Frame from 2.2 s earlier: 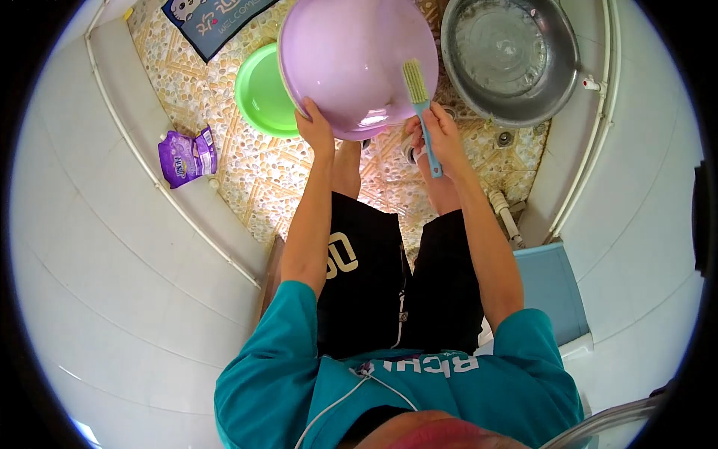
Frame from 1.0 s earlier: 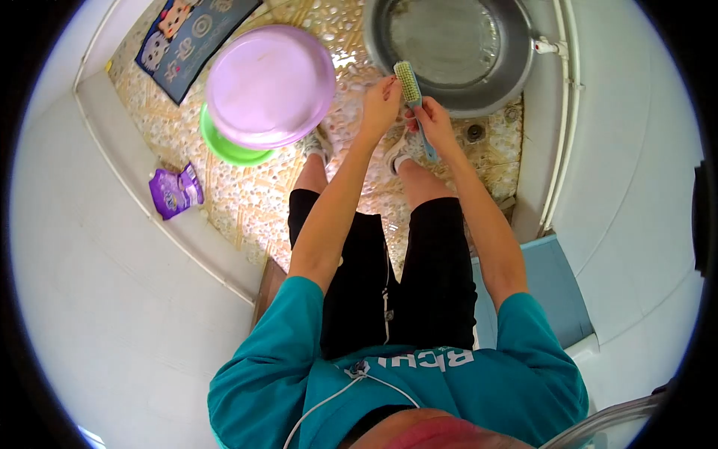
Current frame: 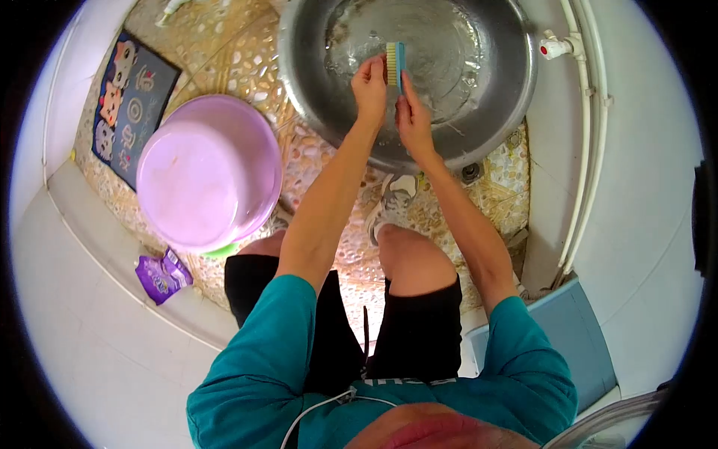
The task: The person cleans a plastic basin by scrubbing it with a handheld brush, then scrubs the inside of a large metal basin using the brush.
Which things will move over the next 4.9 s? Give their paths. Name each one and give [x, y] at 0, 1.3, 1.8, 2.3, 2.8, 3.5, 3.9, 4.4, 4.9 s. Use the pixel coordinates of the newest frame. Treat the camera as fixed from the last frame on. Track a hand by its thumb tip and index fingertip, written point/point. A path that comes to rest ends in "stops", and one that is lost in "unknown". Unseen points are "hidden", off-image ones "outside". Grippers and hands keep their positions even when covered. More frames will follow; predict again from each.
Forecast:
lilac plastic basin with pale green interior: [209, 174] [233, 157] [220, 168] [246, 187] [240, 180] [247, 174] [232, 190] [232, 193] [233, 196]
blue handled scrub brush: [401, 89] [200, 201] [175, 219] [252, 272] [202, 244] [224, 256] [249, 269] [226, 255] [248, 290]
left hand: [375, 59]/[387, 57] [183, 231]/[194, 229] [156, 239]/[171, 228] [195, 269]/[211, 256] [180, 247]/[180, 236] [188, 246]/[190, 239] [169, 253]/[169, 245] [179, 255]/[172, 257] [180, 260]/[177, 259]
right hand: [402, 100]/[403, 72] [202, 209]/[193, 186] [178, 225]/[165, 201] [241, 277]/[253, 268] [189, 252]/[218, 255] [211, 248]/[233, 269] [236, 266]/[261, 283] [215, 258]/[241, 273] [237, 288]/[257, 303]

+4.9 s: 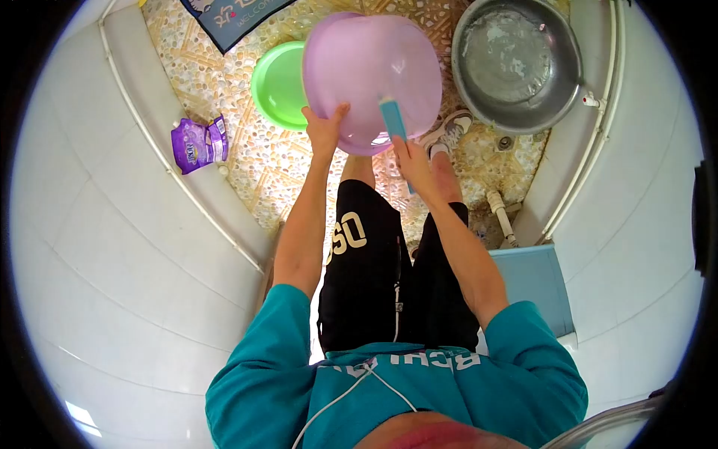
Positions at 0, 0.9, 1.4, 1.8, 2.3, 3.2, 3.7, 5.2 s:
blue handled scrub brush: [401, 144] [406, 132] [387, 125] [391, 113] [393, 149] [386, 117] [400, 148] [415, 150]
left hand: [348, 102]/[318, 106] [343, 107]/[314, 110] [338, 104]/[310, 108] [341, 107]/[312, 110] [348, 111]/[320, 114] [357, 115]/[327, 118] [359, 100]/[310, 94] [368, 117]/[327, 111]
right hand: [397, 139]/[397, 157] [398, 124]/[400, 142] [380, 121]/[387, 136] [385, 112]/[388, 126] [387, 137]/[388, 156] [384, 111]/[382, 140] [394, 138]/[393, 162] [411, 137]/[411, 160]

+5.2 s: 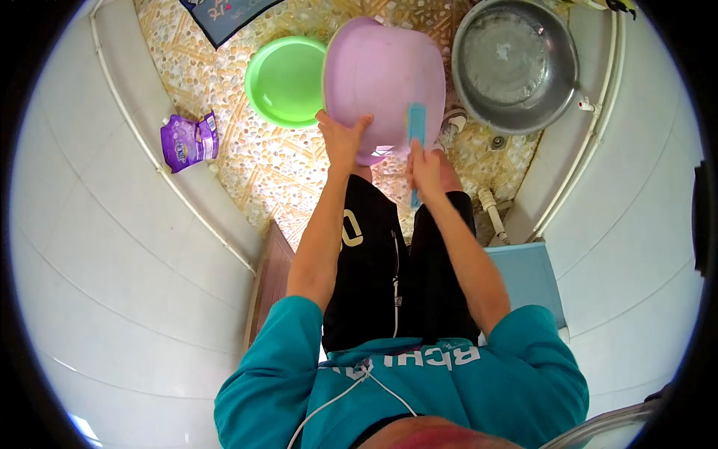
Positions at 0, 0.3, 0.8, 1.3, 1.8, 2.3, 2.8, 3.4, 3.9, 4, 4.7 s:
lilac plastic basin with pale green interior: [384, 89] [382, 89] [392, 86] [398, 86] [400, 92] [402, 91] [402, 94] [403, 95] [405, 104] stops
blue handled scrub brush: [416, 152] [419, 153] [404, 160] [408, 124] [390, 164] [393, 137] [397, 117] [402, 161] [412, 166] [412, 178] [411, 154]
left hand: [370, 117]/[327, 110] [370, 115]/[327, 109] [380, 117]/[337, 106] [380, 113]/[343, 99] [351, 112]/[353, 110] [361, 107]/[368, 106] [364, 113]/[367, 111] [366, 119]/[366, 116] [372, 126]/[365, 121] [372, 126]/[365, 118] [370, 113]/[371, 124]
right hand: [413, 139]/[412, 161] [416, 142]/[415, 164] [400, 141]/[397, 163] [407, 114]/[398, 140] [383, 147]/[387, 162] [387, 131]/[392, 146] [391, 110]/[393, 136] [396, 148]/[398, 167] [407, 154]/[410, 177] [406, 164]/[409, 185] [406, 143]/[410, 166]

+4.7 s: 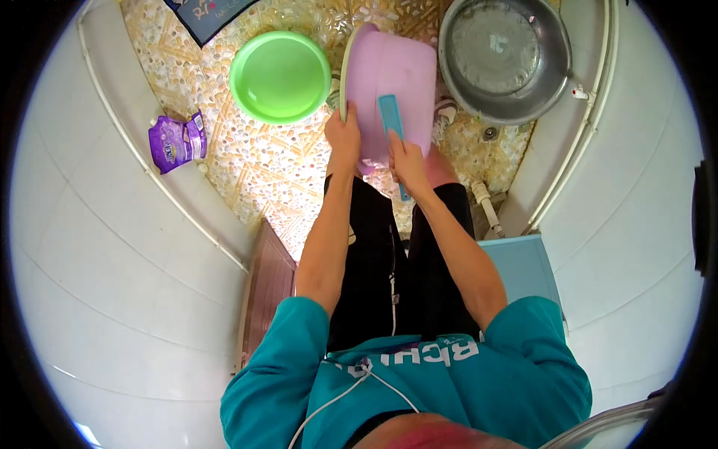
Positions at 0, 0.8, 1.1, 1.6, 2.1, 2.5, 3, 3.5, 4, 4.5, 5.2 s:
lilac plastic basin with pale green interior: [388, 97] [357, 96] [351, 95] [346, 98] [349, 97] [349, 97] [352, 93] [358, 95] [364, 98] [361, 73] [367, 62]
blue handled scrub brush: [396, 145] [392, 127] [375, 124] [362, 156] [359, 156] [362, 136] [371, 122] [381, 109] [381, 113] [399, 135] [386, 122]
left hand: [353, 104]/[354, 116] [327, 123]/[329, 129] [317, 116]/[320, 123] [312, 125]/[317, 129] [316, 123]/[319, 128] [316, 121]/[322, 127] [317, 105]/[321, 111] [319, 102]/[319, 103] [324, 104]/[325, 105] [322, 90]/[321, 91] [334, 78]/[332, 82]
right hand: [391, 134]/[395, 158] [385, 125]/[385, 150] [369, 123]/[368, 148] [355, 142]/[357, 165] [355, 143]/[356, 169] [353, 123]/[360, 147] [362, 109]/[374, 132] [371, 95]/[383, 118] [370, 96]/[379, 118] [389, 120]/[399, 142] [376, 104]/[387, 128]

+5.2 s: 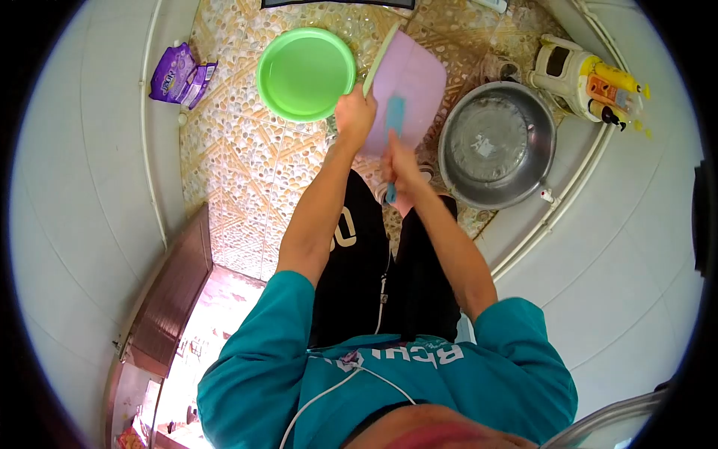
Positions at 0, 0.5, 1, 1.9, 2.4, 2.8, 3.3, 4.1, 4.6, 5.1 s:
lilac plastic basin with pale green interior: [403, 92] [397, 90] [393, 86] [394, 83] [391, 83] [392, 83] [384, 90] [387, 92] [386, 87] [393, 94]
blue handled scrub brush: [393, 147] [402, 144] [422, 127] [385, 130] [388, 91] [378, 111] [398, 138] [389, 161] [369, 138] [381, 122]
left hand: [370, 91]/[365, 93] [364, 87]/[358, 92] [358, 83]/[352, 88] [358, 84]/[353, 92] [351, 81]/[347, 87] [356, 86]/[352, 89] [342, 92]/[341, 95] [346, 91]/[340, 99] [344, 83]/[338, 91] [357, 88]/[349, 95]
right hand: [392, 129]/[391, 153] [403, 127]/[401, 151] [427, 117]/[421, 140] [389, 112]/[380, 136] [388, 77]/[385, 102] [383, 87]/[381, 115] [397, 117]/[398, 144] [388, 144]/[387, 170] [371, 123]/[367, 149] [383, 103]/[376, 130]

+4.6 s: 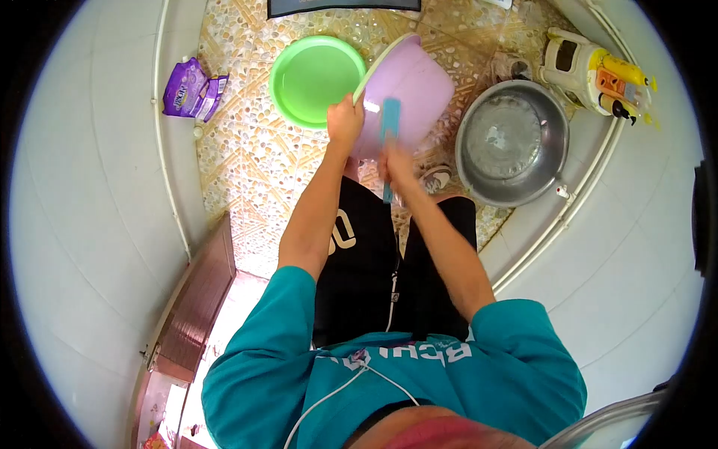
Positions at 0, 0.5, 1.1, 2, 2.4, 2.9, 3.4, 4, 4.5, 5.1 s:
lilac plastic basin with pale green interior: [402, 97] [409, 103] [400, 99] [395, 95] [436, 121] [441, 116] [432, 46] [427, 27] [436, 33] [436, 33]
blue handled scrub brush: [388, 148] [400, 132] [387, 172] [452, 183] [455, 199] [456, 190] [472, 111] [458, 102] [484, 173] [490, 179]
left hand: [360, 95]/[355, 102] [374, 100]/[366, 106] [362, 96]/[356, 103] [396, 108]/[392, 103] [448, 153]/[442, 142] [492, 177]/[484, 158] [449, 96]/[446, 82] [438, 89]/[438, 83] [513, 149]/[509, 151] [495, 139]/[492, 134]
right hand: [390, 133]/[388, 159] [400, 114]/[395, 141] [389, 153]/[390, 178] [451, 189]/[455, 191] [435, 209]/[455, 207] [437, 185]/[447, 192] [464, 91]/[460, 92] [457, 90]/[450, 94] [486, 168]/[478, 164] [490, 182]/[490, 178]

